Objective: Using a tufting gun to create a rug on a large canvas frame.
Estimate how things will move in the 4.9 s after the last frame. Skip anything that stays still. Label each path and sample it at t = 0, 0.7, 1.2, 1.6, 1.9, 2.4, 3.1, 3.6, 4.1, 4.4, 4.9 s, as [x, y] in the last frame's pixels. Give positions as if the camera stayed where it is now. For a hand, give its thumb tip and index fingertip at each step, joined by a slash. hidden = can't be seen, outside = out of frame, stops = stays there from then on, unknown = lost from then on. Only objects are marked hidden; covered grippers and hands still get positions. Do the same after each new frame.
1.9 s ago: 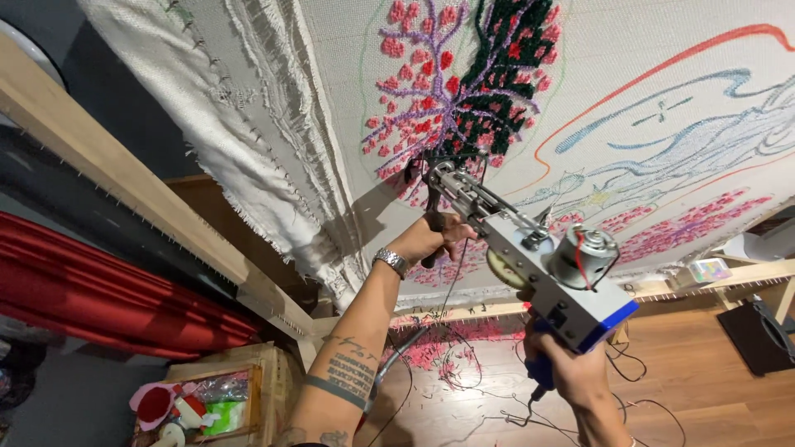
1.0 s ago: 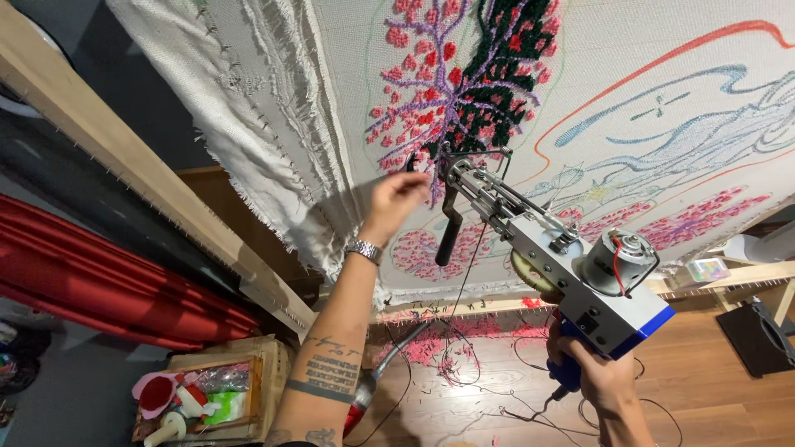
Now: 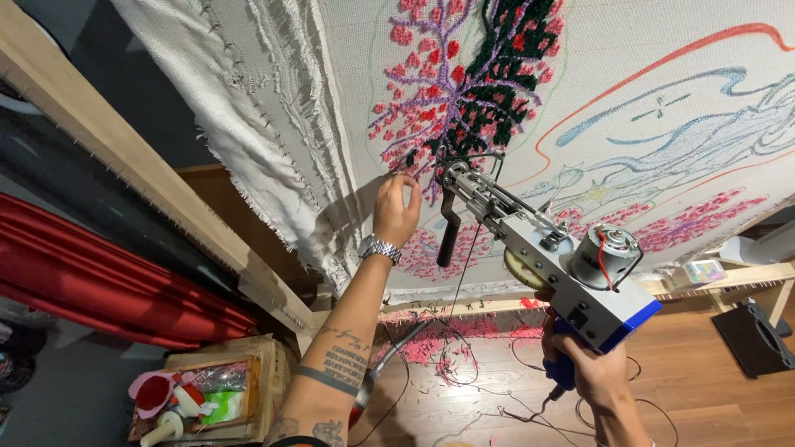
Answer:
silver and blue tufting gun: [555, 258] [529, 256] [522, 243] [521, 249] [544, 263] [525, 271] [478, 252] [470, 249] stops
dark green yarn strand: [465, 267] [463, 272] [458, 268] [455, 272] [463, 276] [457, 282] [444, 278] stops
left hand: [415, 185]/[410, 184] [466, 237]/[464, 224] [464, 229]/[461, 213] [464, 225]/[454, 211] [478, 240]/[470, 232] [467, 247]/[456, 246] [439, 225]/[429, 220] [427, 212]/[425, 215] [428, 206]/[428, 209] [427, 206]/[424, 211] [427, 200]/[417, 223]
right hand: [556, 339]/[554, 311] [538, 335]/[538, 315] [528, 319]/[525, 291] [527, 329]/[527, 303] [549, 345]/[547, 326] [533, 348]/[531, 329] [483, 315]/[490, 298] [465, 317]/[474, 295] [467, 316]/[477, 299] [467, 317]/[474, 302] [470, 323]/[476, 307]

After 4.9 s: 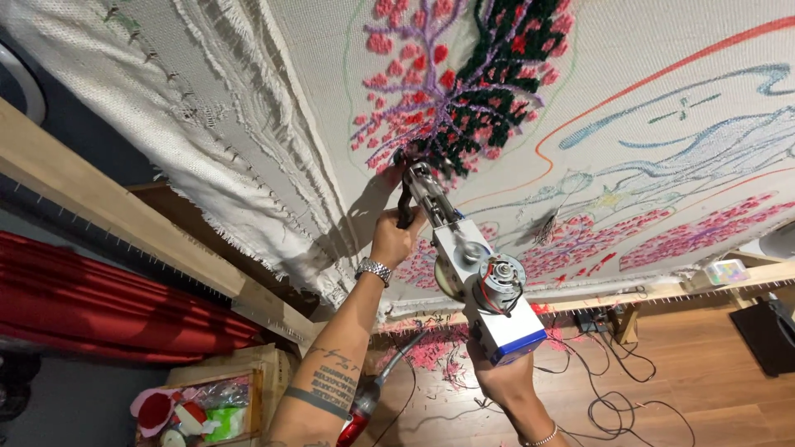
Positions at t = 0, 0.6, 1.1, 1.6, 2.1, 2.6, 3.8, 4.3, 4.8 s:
silver and blue tufting gun: [472, 261] [513, 272] [543, 283] [526, 280] [515, 269] [469, 247] [540, 263] [548, 272] [535, 266]
dark green yarn strand: [442, 300] [453, 294] [460, 294] [449, 298] [445, 292] [437, 275] [458, 281] [468, 286] [456, 285]
left hand: [425, 211]/[415, 235] [455, 240]/[450, 233] [471, 249]/[474, 259] [460, 253]/[464, 261] [460, 247]/[460, 251] [430, 225]/[428, 234] [467, 235]/[468, 242] [478, 246]/[477, 243] [473, 246]/[470, 248]
right hand: [470, 341]/[477, 324] [520, 358]/[524, 336] [549, 371]/[547, 349] [535, 363]/[532, 340] [525, 353]/[519, 324] [480, 324]/[483, 304] [548, 349]/[535, 312] [559, 358]/[549, 327] [546, 350]/[528, 318]

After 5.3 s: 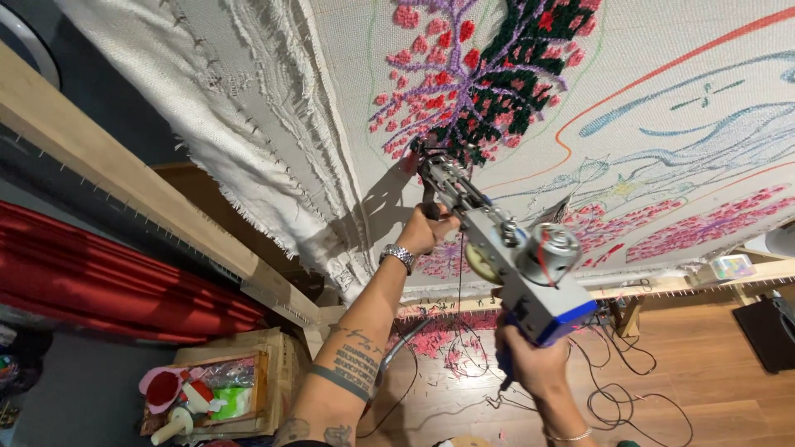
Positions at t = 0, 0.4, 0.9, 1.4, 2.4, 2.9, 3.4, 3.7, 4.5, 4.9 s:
silver and blue tufting gun: [507, 250] [483, 244] [487, 242] [542, 260] [568, 269] [545, 264] [537, 257] [516, 242] [483, 236] [512, 243]
dark green yarn strand: [461, 273] [449, 278] [449, 279] [480, 278] [478, 278] [466, 283] [463, 280] [465, 271] [457, 279] [471, 278]
left hand: [459, 219]/[448, 215] [442, 216]/[433, 210] [444, 212]/[433, 204] [475, 231]/[468, 230] [490, 233]/[484, 240] [481, 247]/[478, 248] [479, 240]/[475, 247] [466, 223]/[461, 224] [441, 210]/[433, 211] [457, 224]/[448, 221]
right hand: [506, 329]/[505, 314] [475, 319]/[475, 298] [481, 321]/[487, 311] [546, 348]/[536, 311] [572, 359]/[559, 321] [554, 352]/[539, 311] [546, 342]/[533, 306] [521, 326]/[514, 294] [484, 312]/[488, 290] [518, 330]/[519, 309]

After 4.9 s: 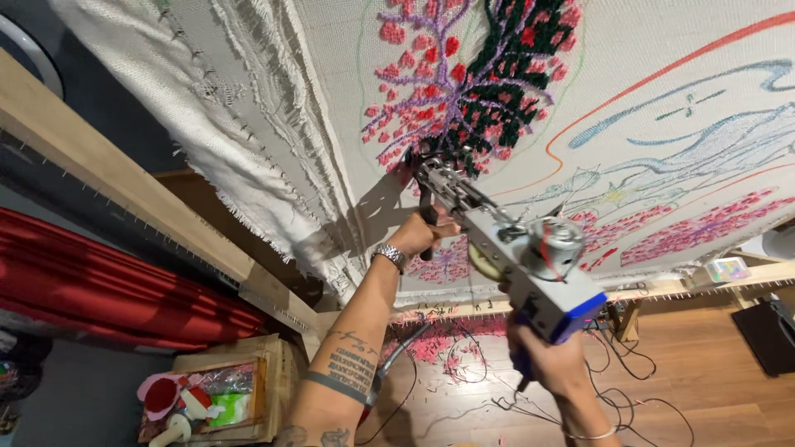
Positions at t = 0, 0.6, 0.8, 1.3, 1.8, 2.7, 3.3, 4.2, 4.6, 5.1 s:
silver and blue tufting gun: [509, 246] [555, 261] [544, 261] [530, 256] [497, 241] [490, 239] [499, 242] [583, 262] [568, 278] [547, 275]
dark green yarn strand: [470, 281] [475, 277] [473, 282] [467, 281] [464, 276] [453, 280] [469, 282] [495, 277] [494, 292] [471, 292]
left hand: [456, 227]/[447, 225] [483, 237]/[482, 237] [479, 243]/[476, 243] [475, 240]/[470, 241] [453, 220]/[448, 222] [444, 213]/[434, 205] [454, 214]/[440, 204] [505, 233]/[494, 235] [500, 254]/[502, 248] [470, 259]/[454, 267]
right hand: [516, 330]/[516, 310] [561, 347]/[548, 311] [554, 346]/[540, 309] [541, 338]/[528, 311] [504, 320]/[507, 310] [486, 314]/[488, 309] [498, 323]/[502, 312] [587, 354]/[568, 312] [586, 362]/[575, 332] [579, 358]/[573, 340]

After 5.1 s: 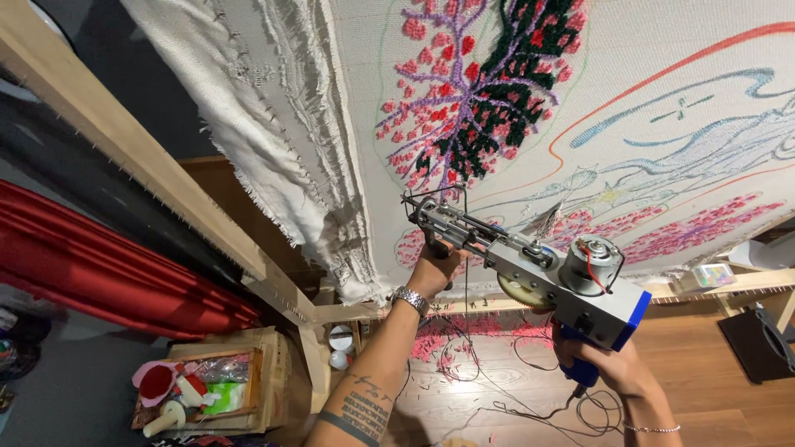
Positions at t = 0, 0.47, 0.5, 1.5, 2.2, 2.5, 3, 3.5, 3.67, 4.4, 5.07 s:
silver and blue tufting gun: [540, 269] [482, 291] [477, 293] [452, 295] [273, 282] [359, 311] [465, 352] [453, 380] [397, 365] [277, 389] [440, 362]
dark green yarn strand: [467, 286] [428, 294] [425, 293] [413, 317] [586, 258] [690, 223] [567, 246] [529, 282] [518, 279] [713, 302] [483, 267]
left hand: [466, 253]/[451, 260] [409, 253]/[409, 262] [406, 255]/[406, 264] [384, 264]/[386, 261] [221, 273]/[239, 260] [317, 276]/[338, 263] [463, 286]/[476, 279] [503, 288]/[508, 297] [426, 277]/[433, 278] [296, 292]/[305, 282] [453, 272]/[458, 265]
right hand: [570, 348]/[564, 332] [496, 223]/[489, 221] [479, 219]/[479, 217] [462, 304]/[451, 294] [682, 349]/[692, 348] [719, 161]/[715, 139] [592, 215]/[580, 208] [548, 296]/[542, 289] [604, 302]/[615, 303] outside [502, 273]/[496, 244]

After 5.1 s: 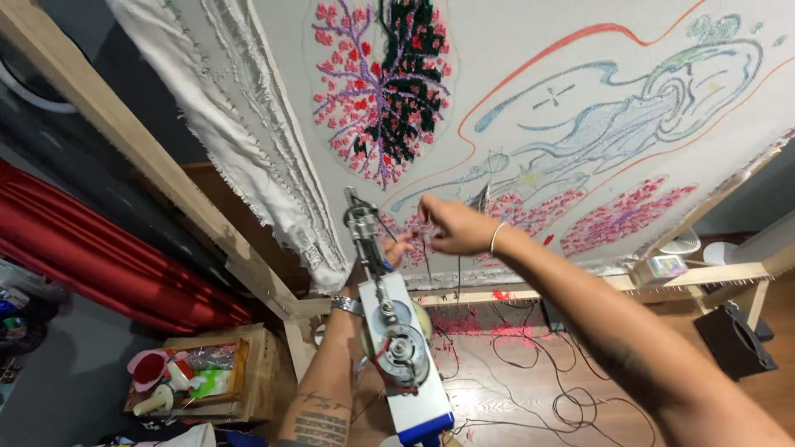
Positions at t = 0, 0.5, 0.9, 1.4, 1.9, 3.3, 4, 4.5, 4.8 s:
silver and blue tufting gun: [393, 329] [392, 320] [352, 307] [284, 308] [375, 253] [448, 225] [467, 236] [462, 237] [460, 239]
dark green yarn strand: [425, 242] [418, 265] [427, 241] [436, 244] [436, 264] [388, 260] [413, 254] stops
left hand: [403, 249]/[411, 247] [415, 256]/[420, 261] [343, 259]/[355, 260] [272, 263]/[287, 257] [330, 228]/[336, 225] [395, 214]/[396, 220] [420, 217]/[414, 220] stops
right hand: [434, 242]/[427, 217] [420, 262]/[425, 245] [497, 243]/[526, 236] [561, 236]/[582, 250] [450, 283]/[425, 240] [453, 271]/[450, 263] [458, 277]/[458, 272] [454, 279]/[455, 269] [456, 284]/[457, 275]

